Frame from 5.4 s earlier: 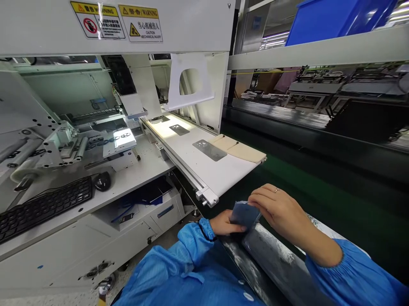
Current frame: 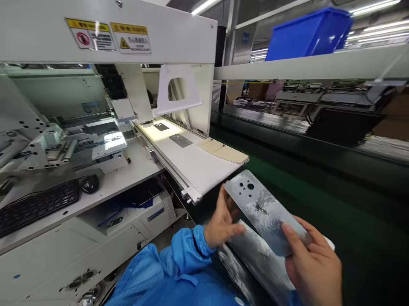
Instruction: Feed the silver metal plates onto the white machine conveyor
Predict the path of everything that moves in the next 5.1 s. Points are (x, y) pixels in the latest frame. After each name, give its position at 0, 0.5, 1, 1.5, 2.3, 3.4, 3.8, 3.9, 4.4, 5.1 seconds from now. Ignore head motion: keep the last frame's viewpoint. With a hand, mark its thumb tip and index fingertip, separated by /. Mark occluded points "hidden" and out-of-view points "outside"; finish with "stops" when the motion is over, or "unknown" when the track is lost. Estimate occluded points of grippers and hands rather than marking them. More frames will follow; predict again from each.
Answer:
stack of silver metal plates: (265, 212) (247, 203) (251, 207) (239, 219) (219, 217) (219, 215) (244, 223) (249, 225) (262, 226) (258, 225)
silver metal plate: hidden hidden hidden (252, 209) (205, 159) (204, 155) stops
left hand: (243, 228)/(225, 182) (251, 205)/(261, 203) (247, 204)/(249, 201) (239, 205)/(248, 206) (216, 207)/(227, 216) (217, 210)/(225, 215) (242, 218)/(246, 218) (240, 216)/(244, 219) (255, 221)/(254, 218) (258, 228)/(260, 222)
right hand: (289, 225)/(287, 213) (296, 221)/(278, 220) (270, 224)/(273, 237) (254, 234)/(260, 221) (208, 174)/(211, 164) (228, 185)/(230, 179) (247, 220)/(257, 213) (256, 221)/(261, 217) (275, 223)/(272, 221) (265, 212)/(260, 211)

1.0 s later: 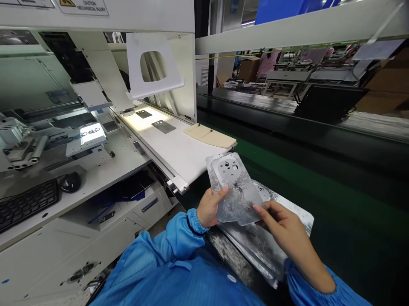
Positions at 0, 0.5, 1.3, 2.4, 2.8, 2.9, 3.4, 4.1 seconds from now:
stack of silver metal plates: (235, 190) (225, 202) (207, 202) (205, 200) (230, 205) (234, 207) (246, 207) (242, 206)
silver metal plate: hidden (236, 192) (190, 145) (188, 141) stops
left hand: (230, 187)/(234, 184) (223, 189)/(233, 189) (203, 193)/(215, 200) (204, 196)/(212, 199) (226, 201)/(231, 201) (225, 199)/(230, 202) (238, 203)/(239, 200) (242, 209)/(244, 203)
right hand: (253, 205)/(256, 216) (239, 215)/(245, 202) (194, 161)/(197, 151) (213, 170)/(215, 164) (231, 203)/(242, 195) (239, 203)/(246, 198) (257, 203)/(255, 201) (249, 194)/(245, 193)

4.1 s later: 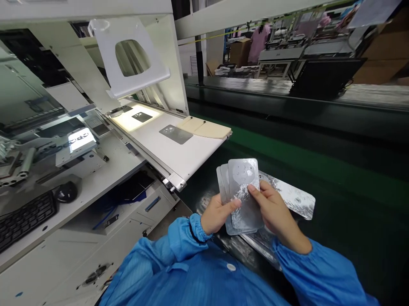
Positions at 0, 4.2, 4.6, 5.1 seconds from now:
stack of silver metal plates: (241, 196) (210, 194) (208, 194) (208, 197)
silver metal plate: hidden (208, 159) (175, 143) (172, 140)
left hand: (240, 200)/(243, 193) (206, 191)/(223, 192) (207, 190)/(220, 194) (206, 190)/(221, 183)
right hand: (247, 183)/(243, 182) (228, 172)/(232, 160) (198, 156)/(201, 147) (188, 169)/(191, 153)

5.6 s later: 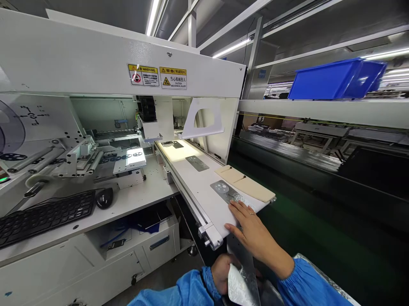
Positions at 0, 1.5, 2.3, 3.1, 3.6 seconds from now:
stack of silver metal plates: (242, 274) (248, 274) (255, 287) (252, 281) (256, 277)
left hand: (241, 266)/(261, 261) (246, 268)/(257, 266) (257, 277)/(257, 261) (257, 277)/(258, 260) (250, 271)/(256, 264)
right hand: (224, 223)/(228, 205) (273, 281)/(270, 270) (227, 226)/(228, 206) (220, 214)/(224, 198) (272, 281)/(271, 274)

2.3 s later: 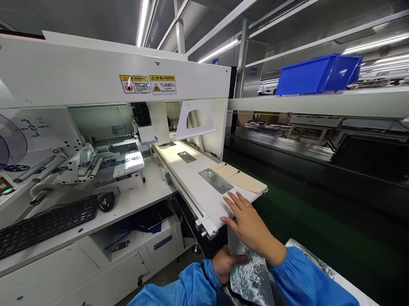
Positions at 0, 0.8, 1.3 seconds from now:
right hand: (221, 217)/(222, 199) (215, 206)/(219, 193) (265, 264)/(266, 259)

